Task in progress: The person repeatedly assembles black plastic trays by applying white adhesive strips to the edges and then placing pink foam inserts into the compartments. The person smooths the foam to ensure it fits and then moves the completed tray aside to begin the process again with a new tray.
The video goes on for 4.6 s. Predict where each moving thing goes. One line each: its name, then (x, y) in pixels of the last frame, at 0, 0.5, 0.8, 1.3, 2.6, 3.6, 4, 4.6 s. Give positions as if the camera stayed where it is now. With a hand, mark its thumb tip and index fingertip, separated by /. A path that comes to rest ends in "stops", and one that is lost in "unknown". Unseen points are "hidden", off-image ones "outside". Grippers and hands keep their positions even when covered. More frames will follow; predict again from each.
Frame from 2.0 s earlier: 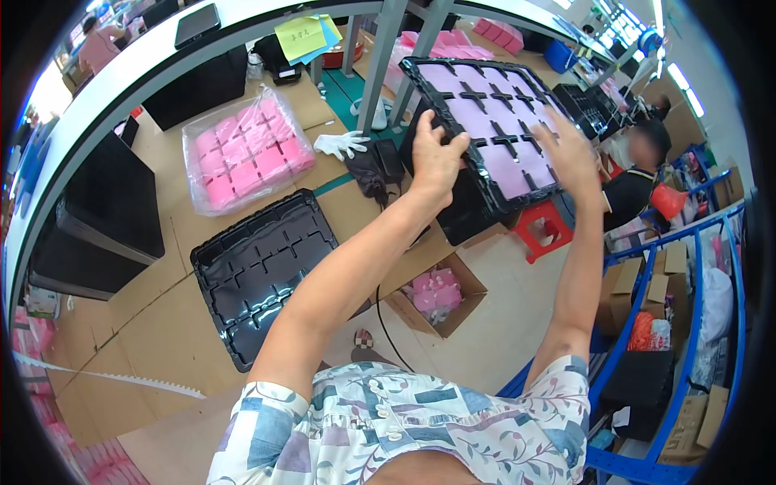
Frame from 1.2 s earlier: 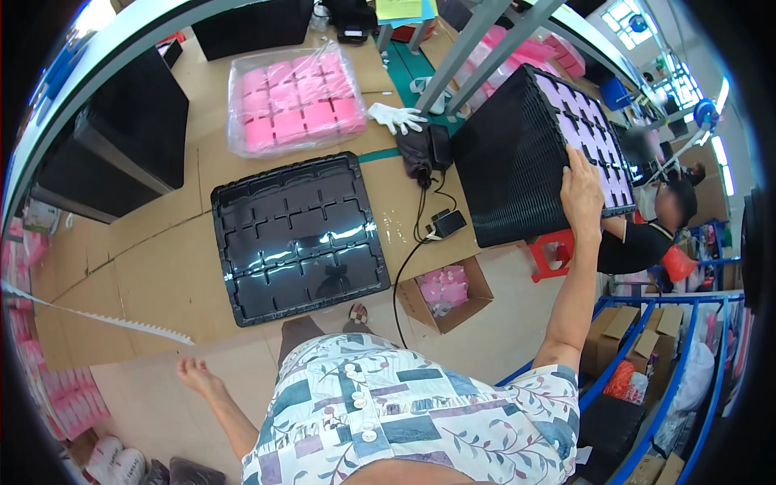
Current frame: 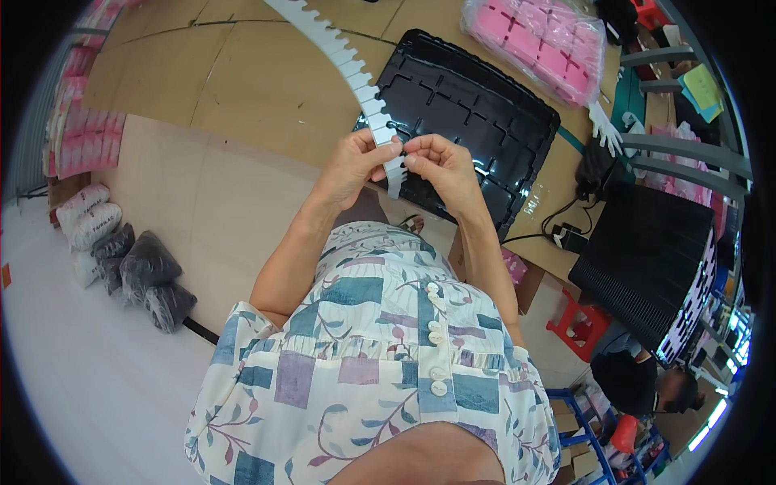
long white notched adhesive strip: (346, 63) (335, 72) (322, 74) (281, 82) (294, 96) (293, 97) (282, 100) (282, 73)
left hand: (395, 140)/(398, 143) (387, 132)/(391, 137) (395, 149)/(393, 150) (386, 147)/(387, 148) (355, 152)/(357, 156) (375, 162)/(382, 158) (376, 152)/(382, 155) (377, 153)/(379, 159)
right hand: (409, 158)/(404, 149) (400, 168)/(397, 163) (402, 168)/(403, 167) (393, 172)/(398, 171) (385, 156)/(391, 154) (405, 161)/(398, 157) (390, 164)/(393, 165) (452, 86)/(453, 88)

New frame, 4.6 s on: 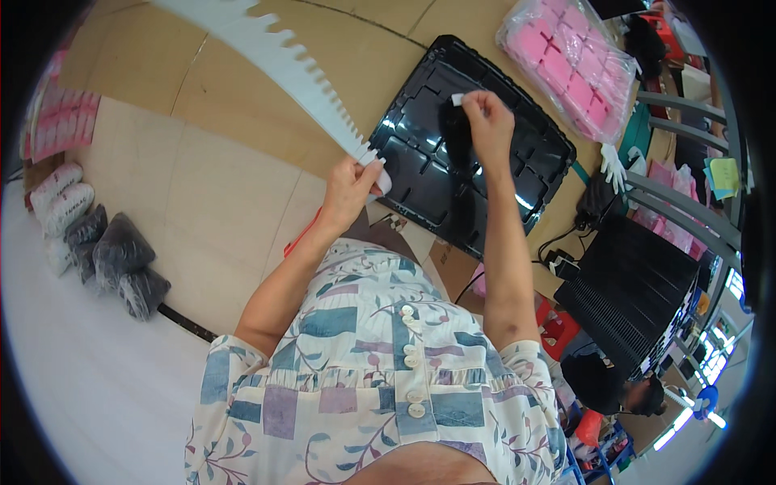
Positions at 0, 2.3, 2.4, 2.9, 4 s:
long white notched adhesive strip: (297, 79) (281, 82) (306, 64) (331, 63) (272, 104)
small white adhesive tab: (457, 99) (453, 153) hidden hidden hidden
left hand: (380, 162)/(379, 168) (393, 172)/(395, 171) (405, 164)/(408, 164) (415, 167)/(417, 166) (405, 177)/(402, 192)
right hand: (468, 99)/(467, 99) (455, 150)/(454, 151) (445, 159)/(438, 155) (423, 172)/(427, 161) (543, 148)/(548, 149)

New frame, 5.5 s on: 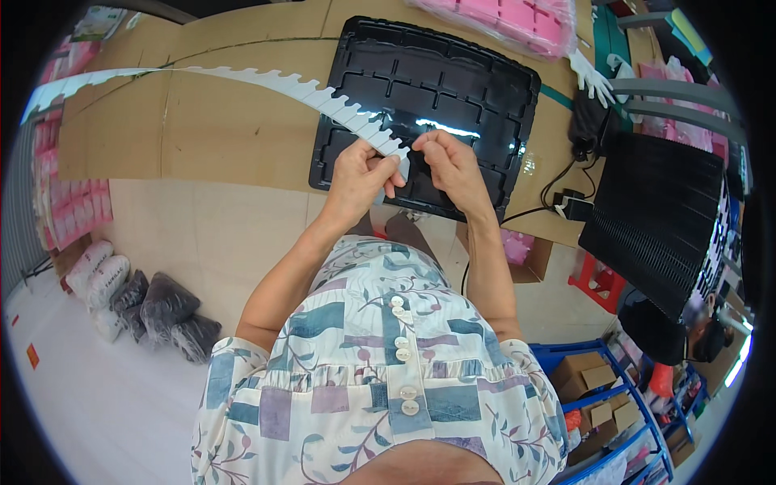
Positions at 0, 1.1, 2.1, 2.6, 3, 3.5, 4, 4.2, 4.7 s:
long white notched adhesive strip: (261, 79) (279, 132) (270, 135) (144, 146) stops
pink foam insert sheet: (500, 17) (500, 17) (500, 17) (500, 17) (500, 17) (500, 17) outside outside (464, 32)
left hand: (396, 159)/(397, 154) (371, 161)/(382, 177) (354, 160)/(368, 176) (297, 198)/(300, 191) (454, 6)/(450, 4) outside outside/(455, 4) outside (370, 32)/(380, 22)
right hand: (424, 151)/(418, 150) (495, 192)/(497, 193) (476, 199)/(481, 198) (537, 251)/(538, 256) (541, 245)/(541, 249) (527, 89)/(526, 99) (497, 7)/outside (488, 37)/(487, 23) (548, 88)/(519, 53)

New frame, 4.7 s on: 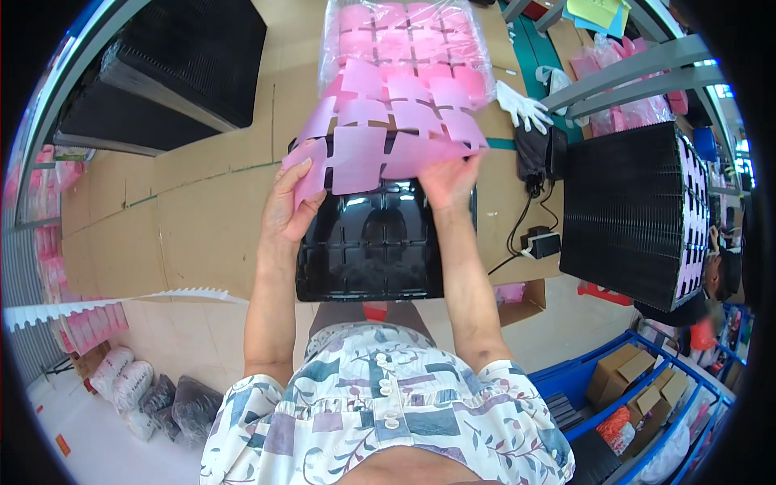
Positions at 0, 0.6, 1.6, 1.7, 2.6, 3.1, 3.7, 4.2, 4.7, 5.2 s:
pink foam insert sheet: (388, 126) (391, 187) (384, 216) (383, 215) (385, 214) (385, 214) (386, 212) (386, 213) (387, 215) (394, 210)
left hand: (306, 162)/(314, 146) (330, 228)/(327, 207) (314, 269)/(301, 253) (313, 269)/(299, 252) (314, 267)/(299, 255) (313, 265)/(297, 256) (314, 265)/(300, 254) (317, 265)/(303, 253) (343, 289)/(337, 268) (311, 180)/(326, 162)
right hand: (483, 143)/(447, 120) (473, 218)/(471, 217) (460, 271)/(467, 278) (461, 271)/(467, 278) (460, 269)/(468, 278) (462, 269)/(468, 278) (463, 268)/(469, 278) (461, 268)/(471, 278) (437, 293)/(452, 262) (436, 300)/(453, 260)

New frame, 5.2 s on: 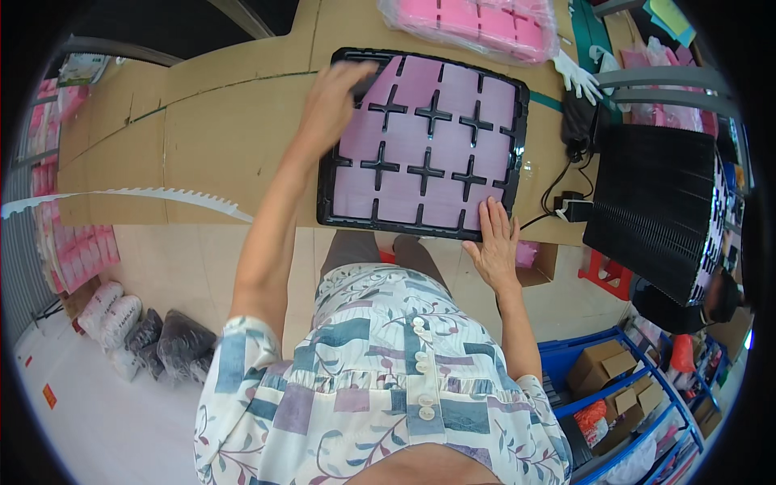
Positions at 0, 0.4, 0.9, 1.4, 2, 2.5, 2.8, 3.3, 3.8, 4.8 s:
pink foam insert sheet: (428, 143) (429, 144) (433, 146) (432, 145) (432, 143) (428, 145) (432, 145) (434, 139) (476, 146) (448, 143)
left hand: (349, 92)/(371, 75) (368, 89)/(389, 79) (358, 65)/(371, 51) (332, 160)/(337, 152) (359, 179)/(356, 163) (357, 182)/(350, 169) (377, 168)/(371, 152) (385, 177)/(380, 144) (434, 189)/(426, 148) (373, 197)/(354, 156)
right hand: (460, 245)/(485, 205) (466, 244)/(489, 205) (470, 249)/(492, 209) (476, 243)/(493, 215) (461, 220)/(460, 213) (492, 221)/(496, 208) (493, 220)/(496, 208) (424, 105)/(428, 97) (410, 91)/(419, 86) (449, 148)/(456, 153)

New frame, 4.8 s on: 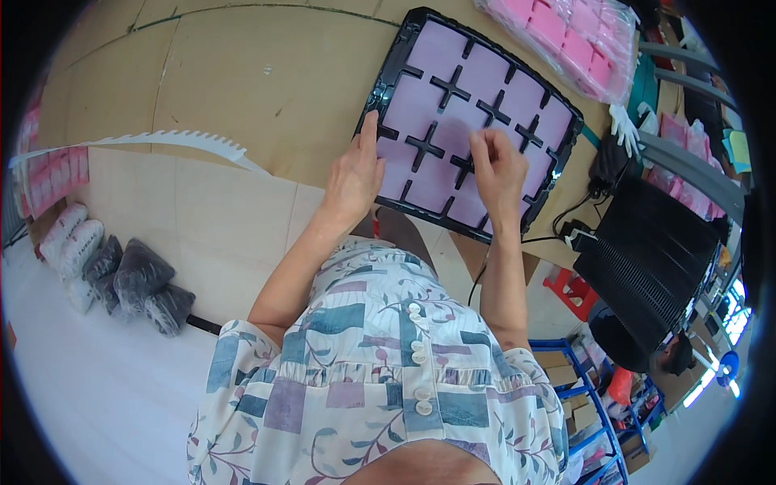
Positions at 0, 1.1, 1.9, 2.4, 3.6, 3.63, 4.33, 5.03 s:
black plastic tray: (470, 129) (470, 129) (470, 129) (470, 129) (470, 129) (470, 129) (446, 121) (627, 238)
pink foam insert sheet: (470, 129) (448, 120) (446, 121) (449, 127) (447, 130) (447, 130) (434, 113) (592, 188)
left hand: (377, 161)/(370, 113) (353, 156)/(362, 135) (387, 163)/(387, 119) (405, 72)/(402, 34) (390, 93)/(403, 41) (383, 107)/(395, 56) (330, 126)/(318, 102) (414, 134)/(427, 107)
right hand: (473, 135)/(478, 141) (474, 223)/(487, 202) (460, 224)/(482, 199) (505, 129)/(533, 107) (535, 145)/(549, 129) (528, 161)/(541, 145) (473, 210)/(491, 197) (576, 340)/(597, 320)

